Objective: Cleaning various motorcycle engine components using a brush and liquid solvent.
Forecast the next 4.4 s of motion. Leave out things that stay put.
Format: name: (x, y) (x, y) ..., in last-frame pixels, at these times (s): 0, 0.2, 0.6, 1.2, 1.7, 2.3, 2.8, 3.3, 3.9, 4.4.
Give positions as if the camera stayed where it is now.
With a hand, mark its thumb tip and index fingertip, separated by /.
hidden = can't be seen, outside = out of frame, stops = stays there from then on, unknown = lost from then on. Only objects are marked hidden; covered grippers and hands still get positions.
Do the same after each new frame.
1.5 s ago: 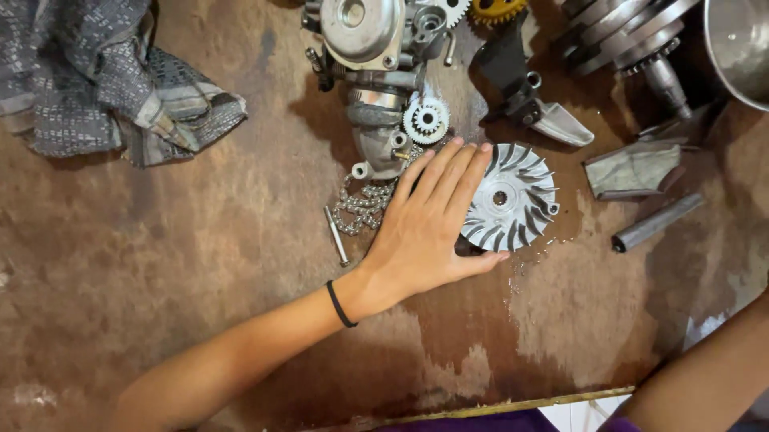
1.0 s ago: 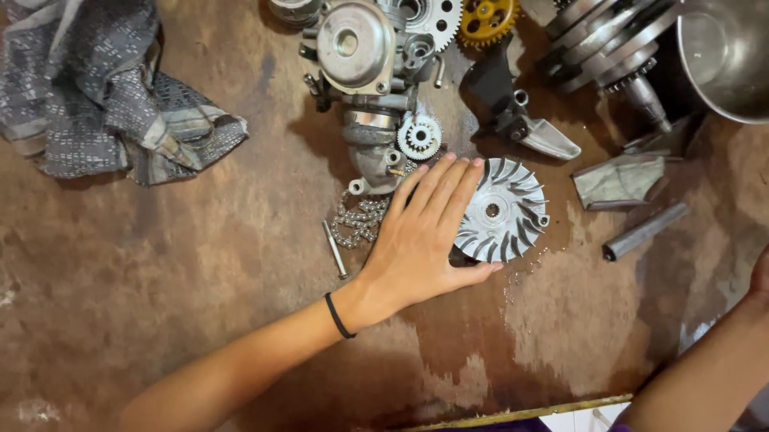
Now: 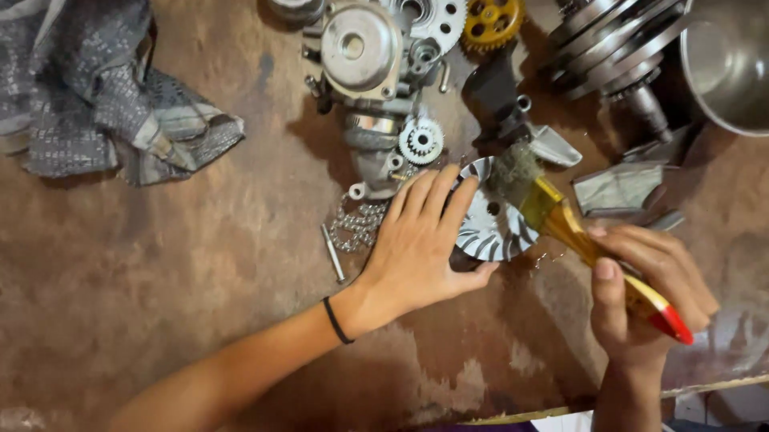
wooden paintbrush with red-tipped handle: (589, 246) (605, 243) (610, 240) (583, 247) (608, 230) (602, 210) (611, 219) (580, 225) (580, 225) (566, 233)
round finned metal pulley: (493, 209) (493, 209) (488, 211) (488, 212) (491, 212) (494, 220) stops
left hand: (489, 266)/(466, 177) (489, 265)/(463, 183) (488, 267)/(466, 165) (485, 270)/(469, 165) (485, 269)/(469, 167) (497, 290)/(472, 168) (485, 281)/(477, 171) stops
right hand: (612, 255)/(611, 246) (638, 251)/(626, 248) (558, 218)/(573, 192) (558, 212)/(553, 204) (584, 197)/(565, 197) (574, 176)/(555, 181) (573, 196)/(562, 198) (539, 187)/(561, 211) (529, 193)/(555, 206) (520, 202)/(562, 227)

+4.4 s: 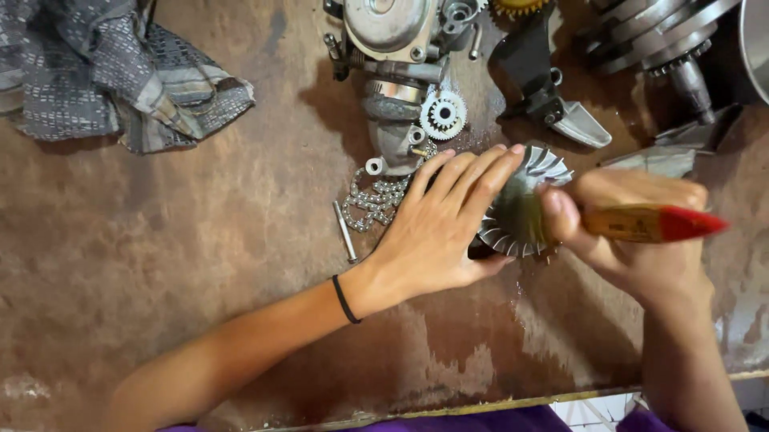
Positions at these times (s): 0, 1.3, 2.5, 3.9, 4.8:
wooden paintbrush with red-tipped handle: (607, 221) (611, 256) (590, 232) (618, 235) (607, 264)
right hand: (557, 183)/(602, 214) (573, 193)/(572, 209) (562, 176)/(565, 204) (555, 188)/(549, 198) (544, 216)/(541, 219)

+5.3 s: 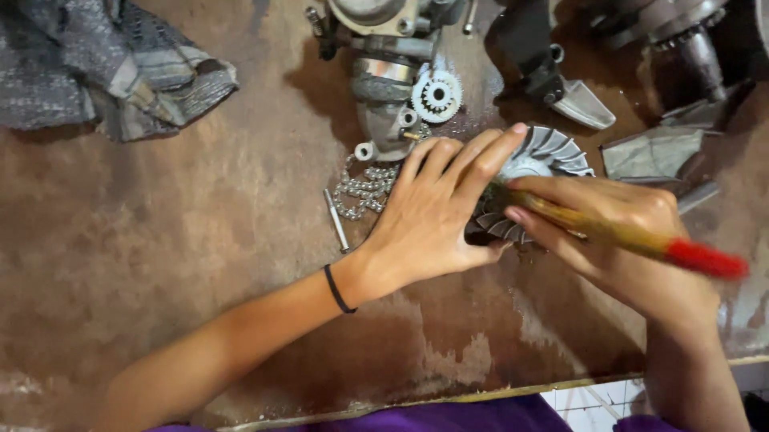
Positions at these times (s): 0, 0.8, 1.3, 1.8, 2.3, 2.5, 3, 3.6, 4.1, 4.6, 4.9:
wooden paintbrush with red-tipped handle: (613, 232) (579, 207) (585, 221) (582, 209) (572, 205) (593, 217) (594, 202) (598, 230) (615, 223) (605, 222) (591, 235)
right hand: (512, 216)/(521, 181) (513, 211)/(522, 185) (510, 219)/(521, 188) (514, 218)/(526, 189) (509, 213)/(520, 185) (502, 213)/(513, 182) (514, 216)/(523, 184) (513, 228)/(517, 197) (507, 216)/(518, 184) (515, 217)/(527, 184) (508, 222)/(521, 190)

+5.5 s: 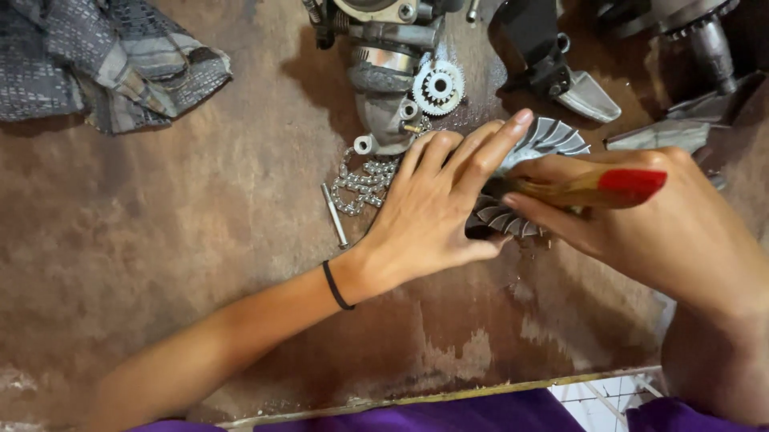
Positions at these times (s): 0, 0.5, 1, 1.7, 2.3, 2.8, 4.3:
wooden paintbrush with red-tipped handle: (574, 192) (564, 190) (566, 194) (574, 237) (629, 196) (614, 200) (598, 204)
right hand: (517, 208)/(532, 174) (516, 211)/(522, 181) (517, 215)/(534, 190) (525, 215)/(532, 182) (533, 194)/(549, 163) (529, 186)/(545, 159) (520, 185)/(535, 154)

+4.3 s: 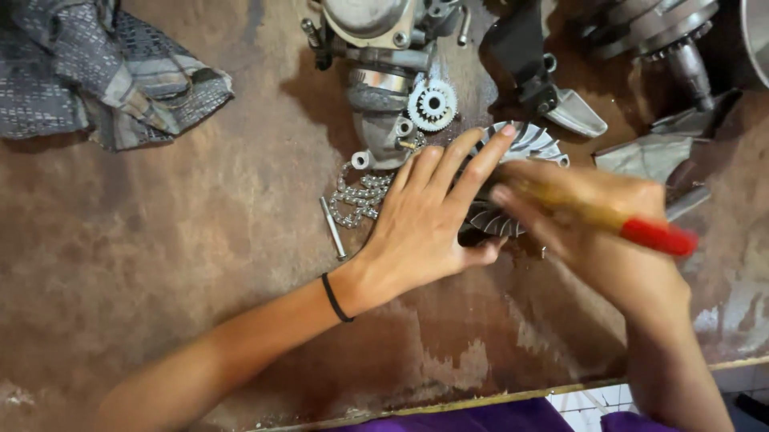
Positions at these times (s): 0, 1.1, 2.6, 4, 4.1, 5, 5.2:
wooden paintbrush with red-tipped handle: (586, 211) (627, 180) (627, 292) (663, 212) (638, 212) (639, 234) (607, 274)
round finned metal pulley: (508, 179) (512, 179) (511, 177) (522, 170) (523, 169) (521, 180) (511, 183)
left hand: (497, 249)/(506, 130) (501, 245)/(504, 132) (495, 251)/(490, 130) (502, 232)/(483, 151) (504, 232)/(482, 152) (504, 246)/(496, 144) (503, 252)/(500, 136)
right hand: (512, 195)/(525, 165) (528, 189)/(543, 156) (531, 274)/(526, 239) (574, 165)/(559, 169) (562, 162)/(549, 168) (551, 180)/(542, 184) (541, 198)/(529, 201)

